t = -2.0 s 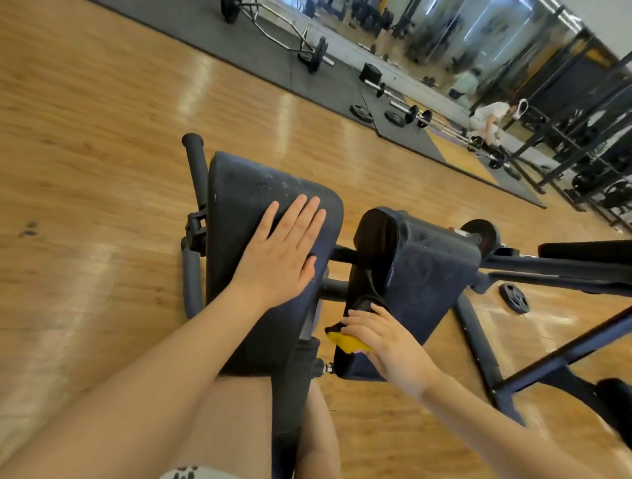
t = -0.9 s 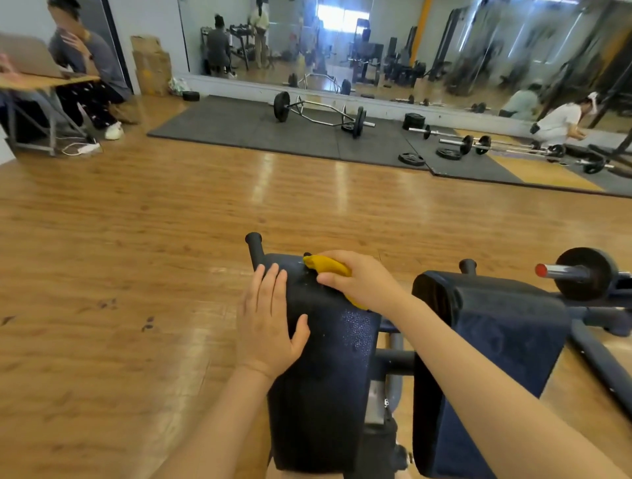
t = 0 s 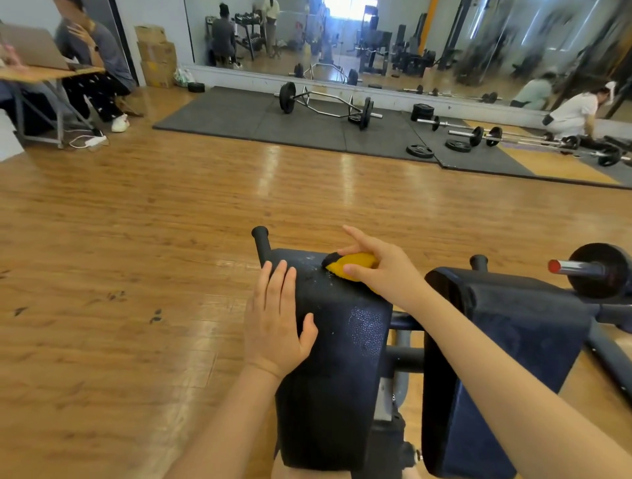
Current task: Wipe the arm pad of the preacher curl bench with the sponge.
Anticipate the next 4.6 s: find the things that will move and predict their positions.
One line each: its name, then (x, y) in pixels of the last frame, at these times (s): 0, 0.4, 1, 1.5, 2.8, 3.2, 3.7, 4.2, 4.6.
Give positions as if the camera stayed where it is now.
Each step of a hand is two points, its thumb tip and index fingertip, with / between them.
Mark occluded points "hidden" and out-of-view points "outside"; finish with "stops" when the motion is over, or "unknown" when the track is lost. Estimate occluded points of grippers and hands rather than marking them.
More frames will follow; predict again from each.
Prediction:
yellow and black sponge cloth: (351, 265) (352, 249) (352, 255) (284, 248) (363, 258) (330, 262) (319, 268) (363, 276) (301, 252)
right hand: (340, 265)/(334, 229) (342, 253)/(327, 239) (346, 259)/(330, 251) (281, 244)/(263, 240) (352, 253)/(338, 248) (324, 263)/(305, 254) (314, 263)/(301, 249) (359, 277)/(343, 259) (297, 250)/(287, 244)

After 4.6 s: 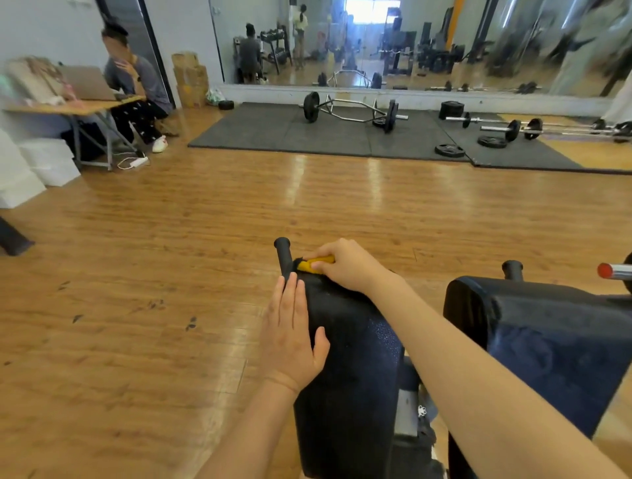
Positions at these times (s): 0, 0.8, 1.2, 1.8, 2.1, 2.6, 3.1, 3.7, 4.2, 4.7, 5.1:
yellow and black sponge cloth: (315, 265) (294, 286) (388, 301) (373, 304) (368, 304) (309, 314) (360, 320) (347, 324) (324, 357) (366, 359) (307, 343)
left hand: (318, 324)/(298, 281) (326, 370)/(286, 303) (325, 384)/(288, 311) (321, 382)/(287, 318) (316, 381)/(288, 332) (324, 441)/(286, 356) (318, 402)/(270, 342) (318, 404)/(275, 344) (307, 399)/(264, 325) (292, 380)/(300, 284) (285, 388)/(297, 286)
right hand: (310, 264)/(302, 257) (294, 286)/(282, 264) (394, 311)/(384, 285) (372, 330)/(363, 300) (364, 323)/(361, 297) (310, 335)/(290, 313) (364, 343)/(342, 319) (348, 337)/(343, 301) (338, 379)/(314, 348) (380, 381)/(357, 353) (315, 365)/(301, 335)

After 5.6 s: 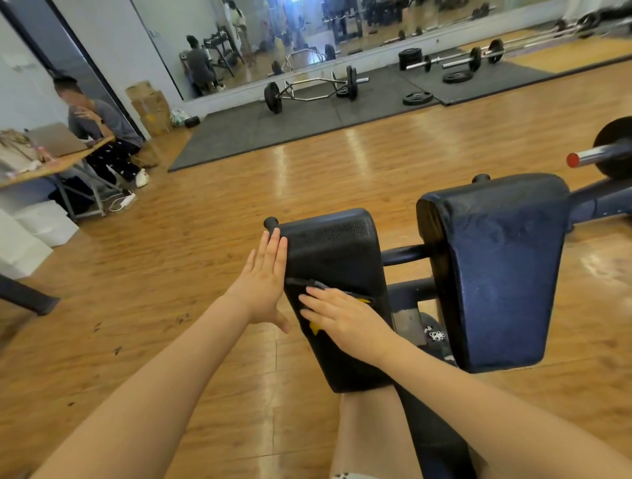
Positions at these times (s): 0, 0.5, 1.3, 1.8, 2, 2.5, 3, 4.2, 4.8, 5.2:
yellow and black sponge cloth: (322, 310) (359, 298) (360, 337) (372, 325) (359, 333) (377, 338) (340, 363) (343, 366) (408, 345) (387, 227)
left hand: (296, 328)/(281, 234) (300, 323)/(279, 236) (312, 313)/(295, 238) (310, 313)/(296, 239) (310, 313)/(296, 239) (311, 313)/(296, 239) (311, 313)/(296, 239) (312, 313)/(295, 239) (323, 313)/(298, 237) (343, 263)/(322, 224)
right hand: (330, 331)/(304, 312) (373, 318)/(348, 298) (369, 365)/(345, 338) (391, 356)/(361, 331) (372, 358)/(345, 335) (401, 376)/(366, 355) (364, 401)/(333, 387) (359, 398)/(333, 388) (417, 369)/(395, 346) (383, 214)/(379, 198)

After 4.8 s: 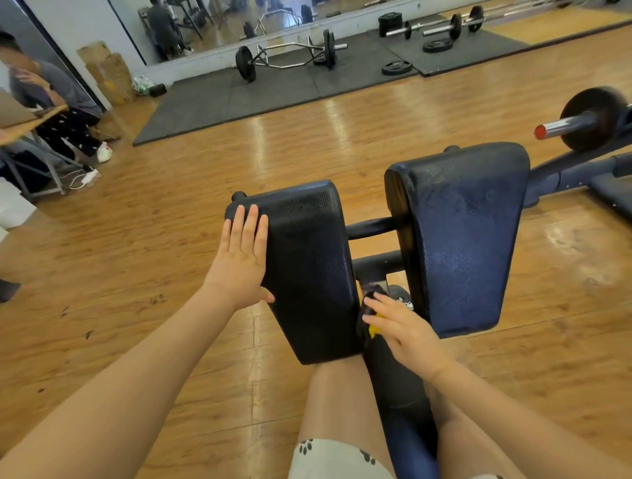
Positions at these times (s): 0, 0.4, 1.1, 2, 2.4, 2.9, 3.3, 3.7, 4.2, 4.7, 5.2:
yellow and black sponge cloth: (373, 316) (351, 199) (326, 191) (350, 254) (351, 201) (360, 272) (354, 279) (364, 258) (371, 327) (368, 332) (354, 278)
left hand: (287, 288)/(258, 210) (306, 237)/(284, 197) (304, 238)/(284, 198) (303, 239)/(284, 199) (303, 238)/(284, 199) (302, 238)/(282, 199) (302, 239)/(283, 199) (302, 238)/(283, 199) (303, 238)/(283, 198) (304, 239)/(284, 200) (304, 225)/(293, 195)
right hand: (381, 339)/(360, 318) (346, 186)/(343, 169) (322, 188)/(316, 171) (346, 249)/(352, 223) (351, 188)/(349, 176) (359, 259)/(354, 244) (345, 279)/(355, 250) (357, 251)/(359, 229) (363, 319)/(368, 294) (358, 330)/(365, 301) (342, 294)/(346, 254)

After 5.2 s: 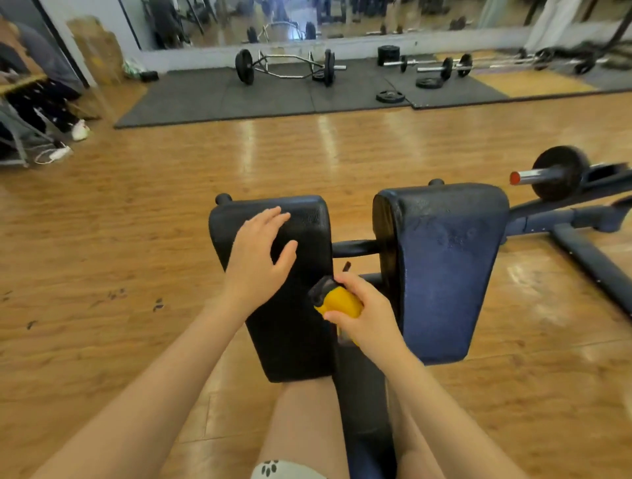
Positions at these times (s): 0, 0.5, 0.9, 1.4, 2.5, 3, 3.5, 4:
yellow and black sponge cloth: (337, 298) (235, 236) (263, 222) (198, 215) (205, 249) (209, 246) (227, 282) (245, 321)
left hand: (293, 239)/(286, 207) (226, 248)/(218, 232) (252, 244)/(253, 211) (203, 223)/(179, 196) (218, 260)/(198, 239) (219, 249)/(201, 230) (230, 284)/(220, 265) (246, 329)/(239, 309)
right hand: (322, 313)/(331, 272) (227, 254)/(228, 209) (265, 242)/(250, 202) (239, 211)/(237, 195) (234, 214)/(235, 201) stops

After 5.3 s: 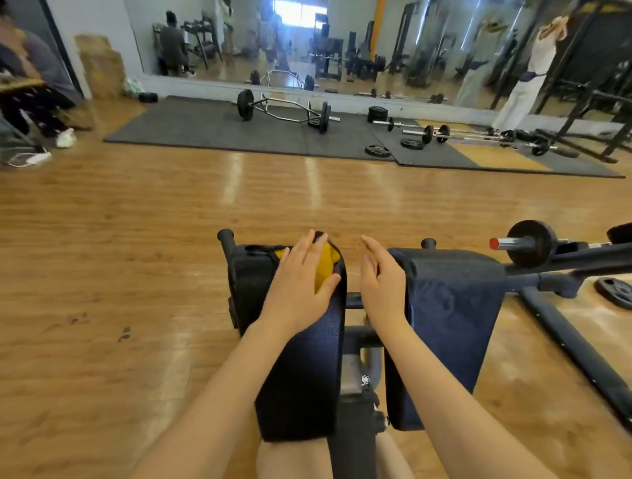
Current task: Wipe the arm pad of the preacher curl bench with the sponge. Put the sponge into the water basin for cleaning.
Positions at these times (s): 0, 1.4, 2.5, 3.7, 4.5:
yellow and black sponge cloth: (318, 261) (312, 275) outside hidden hidden
left hand: (338, 268)/(323, 227) (284, 336)/(246, 258) outside unknown
right hand: (366, 255)/(363, 233) (313, 296)/(309, 256) outside unknown

